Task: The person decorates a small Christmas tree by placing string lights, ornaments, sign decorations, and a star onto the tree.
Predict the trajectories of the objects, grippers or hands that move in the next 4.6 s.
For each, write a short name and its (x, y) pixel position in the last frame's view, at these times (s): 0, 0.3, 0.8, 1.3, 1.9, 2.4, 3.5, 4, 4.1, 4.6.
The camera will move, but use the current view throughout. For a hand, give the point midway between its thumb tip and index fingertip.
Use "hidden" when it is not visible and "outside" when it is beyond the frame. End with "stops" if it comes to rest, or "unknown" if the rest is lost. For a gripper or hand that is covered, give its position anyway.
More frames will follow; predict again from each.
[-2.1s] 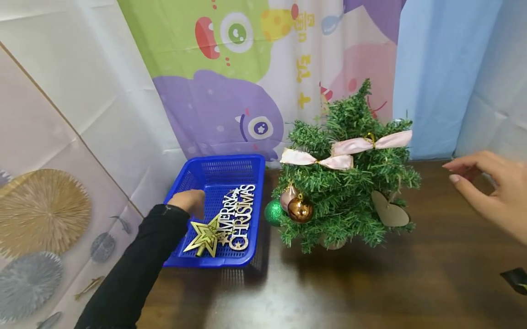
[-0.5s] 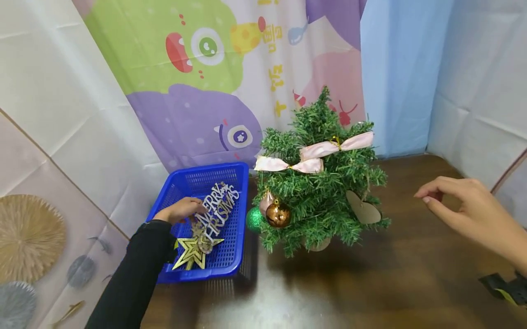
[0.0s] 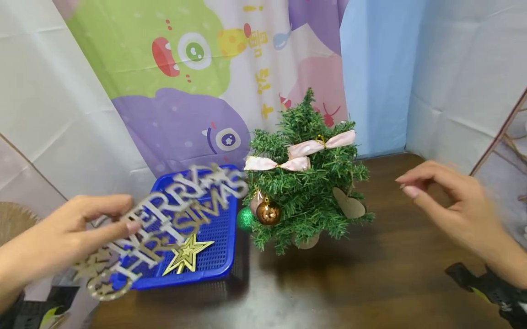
Merry Christmas sign: (165, 228) (295, 305) (320, 206) (311, 203) (303, 208) stops
left hand: (142, 222) (255, 289) (260, 222) (253, 213) (246, 214) (245, 210) (245, 211) (243, 212) (239, 211) (190, 217)
right hand: (385, 187) (344, 278) (366, 201) (356, 192) (347, 201) (345, 203) (352, 200) (354, 203) (355, 203) (382, 202)

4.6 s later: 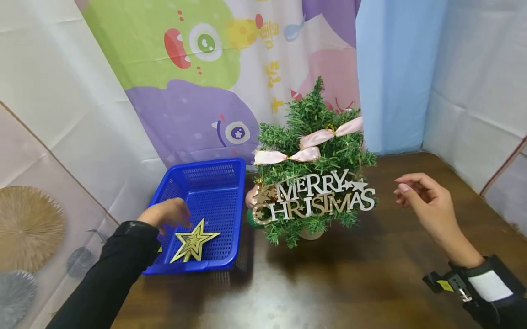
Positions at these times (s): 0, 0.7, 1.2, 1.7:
left hand: (194, 220) (193, 235) unknown
right hand: (388, 186) (400, 194) (408, 116) unknown

